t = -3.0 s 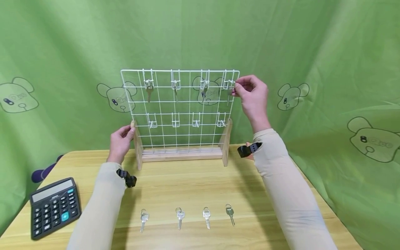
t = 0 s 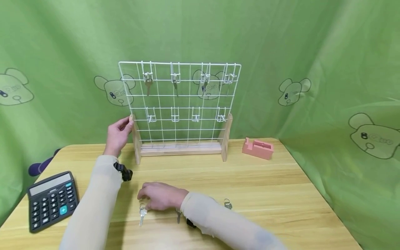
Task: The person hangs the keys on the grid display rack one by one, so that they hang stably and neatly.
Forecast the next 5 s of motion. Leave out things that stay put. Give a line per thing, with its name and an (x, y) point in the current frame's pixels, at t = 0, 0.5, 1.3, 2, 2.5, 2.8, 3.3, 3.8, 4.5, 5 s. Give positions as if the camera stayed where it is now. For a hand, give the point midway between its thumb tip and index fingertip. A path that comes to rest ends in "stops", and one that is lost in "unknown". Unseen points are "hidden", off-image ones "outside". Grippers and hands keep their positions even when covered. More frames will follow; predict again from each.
metal key on a ring: (143, 214) (143, 214) (143, 216) (149, 188) (152, 176) (154, 170) (153, 155) (153, 147) (150, 136) (149, 129)
right hand: (153, 202) (154, 206) (157, 204) (161, 184) (163, 172) (164, 165) (165, 150) (165, 142) (161, 130) (161, 125)

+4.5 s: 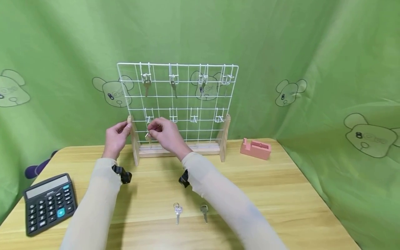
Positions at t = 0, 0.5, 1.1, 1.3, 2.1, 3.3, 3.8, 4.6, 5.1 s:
metal key on a ring: (148, 137) (148, 130) stops
metal key on a ring: (178, 212) (178, 212) (178, 212) (178, 212) (178, 212) (178, 212) (178, 212) (179, 214) (179, 202)
right hand: (160, 131) (160, 126) (161, 125) (161, 128) (176, 149) (189, 196) (186, 203) (188, 202) (189, 193)

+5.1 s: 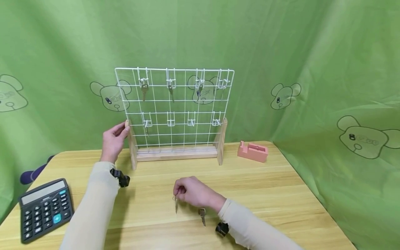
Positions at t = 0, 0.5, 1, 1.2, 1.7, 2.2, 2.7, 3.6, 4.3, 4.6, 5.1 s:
metal key on a ring: (176, 204) (176, 196) (175, 190) (175, 189) (174, 174) (174, 163) (172, 156) (170, 141) (172, 132) stops
right hand: (187, 196) (187, 190) (187, 184) (185, 182) (185, 167) (185, 155) (184, 149) (182, 134) (183, 126) (184, 127) (185, 130)

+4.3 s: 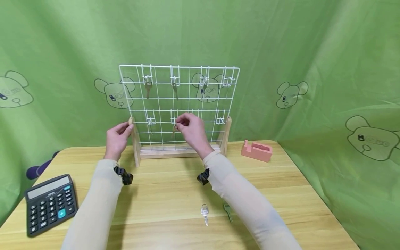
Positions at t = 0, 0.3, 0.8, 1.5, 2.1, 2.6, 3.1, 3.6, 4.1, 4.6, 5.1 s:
right hand: (187, 124) (187, 125) (189, 128) (197, 144) (207, 167) (215, 189) (214, 203) (214, 205) (215, 206) (213, 201) (212, 198)

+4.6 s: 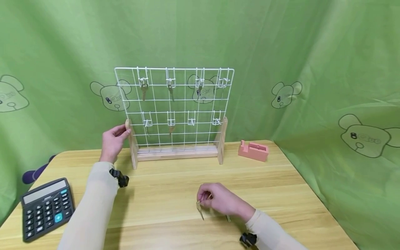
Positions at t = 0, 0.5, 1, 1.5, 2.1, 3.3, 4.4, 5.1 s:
metal key on a ring: (199, 209) (201, 206) (200, 198) (202, 190) (201, 174) (197, 149) (195, 132) (193, 129)
right hand: (210, 201) (209, 198) (211, 189) (211, 178) (212, 166) (208, 141) (206, 125) (205, 125)

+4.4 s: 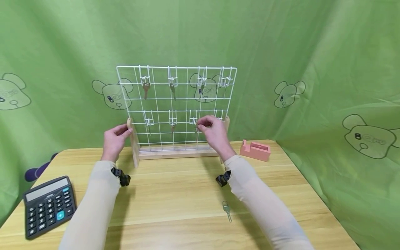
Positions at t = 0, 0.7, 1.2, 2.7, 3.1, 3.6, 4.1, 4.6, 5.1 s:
right hand: (207, 125) (207, 124) (212, 136) (230, 195) (231, 199) (232, 201) (233, 201) (234, 200) (234, 194)

